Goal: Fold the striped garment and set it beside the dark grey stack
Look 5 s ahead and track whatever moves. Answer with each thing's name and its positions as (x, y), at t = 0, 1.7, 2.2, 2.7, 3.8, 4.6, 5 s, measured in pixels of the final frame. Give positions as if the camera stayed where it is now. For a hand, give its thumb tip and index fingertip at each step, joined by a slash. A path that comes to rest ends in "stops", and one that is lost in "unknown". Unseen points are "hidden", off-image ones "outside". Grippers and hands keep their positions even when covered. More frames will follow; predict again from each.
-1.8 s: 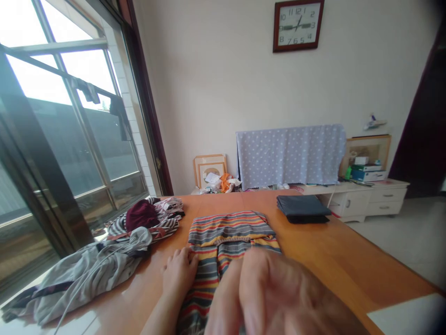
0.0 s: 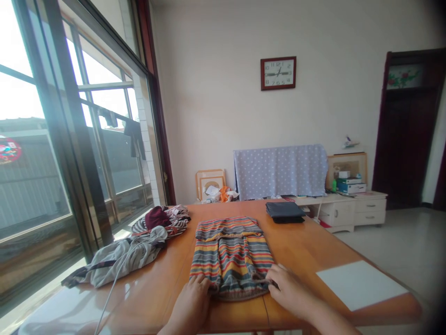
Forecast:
multicolored striped garment: (231, 258) (225, 259) (226, 258) (223, 233) (226, 231) (230, 249) (228, 242)
left hand: (209, 295)/(213, 297) (196, 324)/(209, 305) (208, 304)/(219, 289) (208, 250)/(212, 249) (204, 233)/(203, 238) (205, 247)/(212, 245) (205, 237)/(205, 239)
right hand: (276, 289)/(272, 291) (271, 279)/(263, 279) (290, 309)/(270, 295) (258, 240)/(253, 244) (251, 229)/(252, 225) (259, 241)/(254, 239) (257, 233)/(256, 234)

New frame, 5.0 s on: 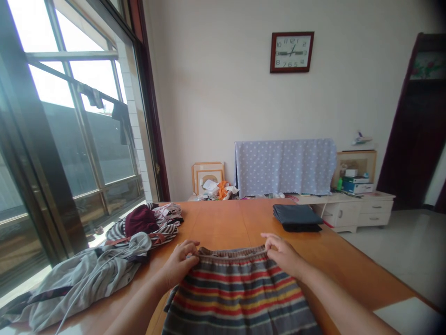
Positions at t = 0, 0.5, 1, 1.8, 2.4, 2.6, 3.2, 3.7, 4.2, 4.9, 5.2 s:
multicolored striped garment: (237, 293) (236, 285) (231, 287) (234, 286) (235, 288) (237, 288) (235, 288) (235, 287) (233, 289) (230, 284) (232, 288)
left hand: (199, 260)/(198, 263) (200, 252)/(197, 253) (202, 253)/(202, 251) (217, 269)/(208, 255) (223, 265)/(213, 249) (228, 265)/(225, 253) (221, 269)/(213, 254) (219, 270)/(211, 254) (217, 266)/(209, 251) (222, 273)/(216, 254) (226, 279)/(216, 253)
right hand: (271, 252)/(269, 253) (263, 246)/(262, 244) (252, 256)/(246, 248) (251, 266)/(259, 248) unknown

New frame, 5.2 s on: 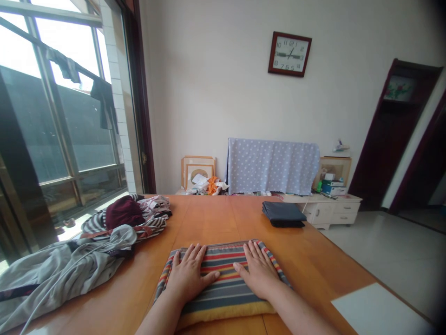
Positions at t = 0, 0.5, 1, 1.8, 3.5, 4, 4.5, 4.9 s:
multicolored striped garment: (223, 281) (225, 278) (226, 282) (227, 282) (226, 283) (225, 284) (232, 281) (228, 282)
left hand: (217, 273)/(207, 248) (218, 272)/(208, 247) (218, 273)/(207, 248) (242, 277)/(233, 256) (177, 271)/(174, 278) (186, 262)/(188, 254) (215, 261)/(211, 249) (249, 272)/(245, 253)

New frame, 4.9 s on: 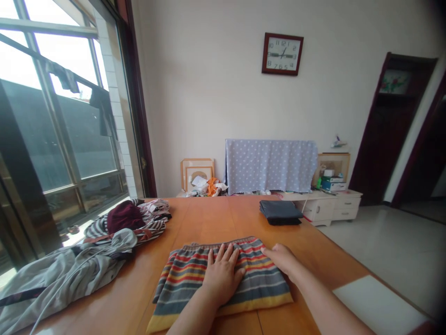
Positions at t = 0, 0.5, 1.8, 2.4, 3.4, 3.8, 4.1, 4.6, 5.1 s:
multicolored striped garment: (224, 279) (225, 281) (208, 282) (208, 280) (205, 281) (198, 284) (198, 282) (201, 277) (215, 274)
left hand: (243, 269)/(240, 251) (247, 277)/(241, 254) (220, 230)/(234, 243) (218, 229)/(220, 238) (187, 238)/(188, 237) (176, 262)/(168, 274) (188, 271)/(184, 273) (191, 255)/(191, 249) (214, 244)/(214, 237)
right hand: (262, 251)/(269, 257) (259, 257)/(256, 256) unknown

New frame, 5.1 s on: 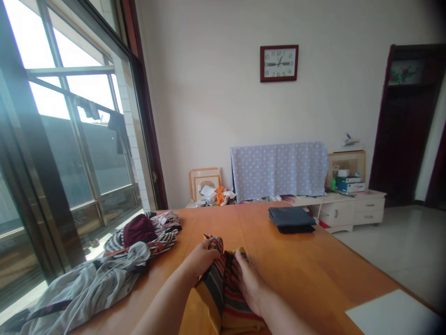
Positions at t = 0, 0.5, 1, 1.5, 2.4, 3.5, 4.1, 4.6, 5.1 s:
multicolored striped garment: (224, 287) (236, 287) (234, 283) (237, 281) (237, 285) (238, 291) (250, 314) (250, 324) (249, 315)
left hand: (222, 256)/(222, 248) (243, 253)/(242, 263) (248, 293)/(236, 267) (245, 300)/(249, 277) (252, 305)/(249, 282) (233, 259)/(229, 255) (223, 291)/(212, 294) (245, 300)/(237, 262) (237, 274)/(231, 286)
right hand: (239, 250)/(229, 252) (256, 247)/(246, 254) (248, 254)/(240, 263) (248, 243)/(234, 259) (246, 245)/(248, 240) (249, 271)/(253, 254) (279, 288)/(271, 265) (258, 297)/(254, 298) (255, 284)/(253, 283)

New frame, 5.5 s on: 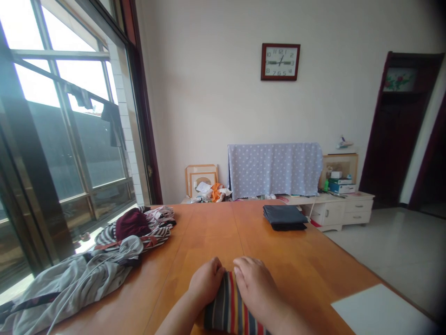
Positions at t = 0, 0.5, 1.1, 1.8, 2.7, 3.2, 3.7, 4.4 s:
multicolored striped garment: (233, 302) (234, 298) (234, 304) (235, 304) (232, 308) (233, 309) (240, 311) (232, 308)
left hand: (223, 268)/(221, 274) (200, 257)/(204, 263) (228, 293)/(227, 275) (229, 296)/(222, 274) (201, 279)/(207, 275) (210, 299)/(212, 291) unknown
right hand: (238, 271)/(231, 269) (226, 290)/(223, 272) (235, 287)/(238, 270) (238, 289)/(241, 269) (242, 286)/(240, 264) (225, 291)/(219, 255) (236, 293)/(230, 265) (245, 267)/(237, 281)

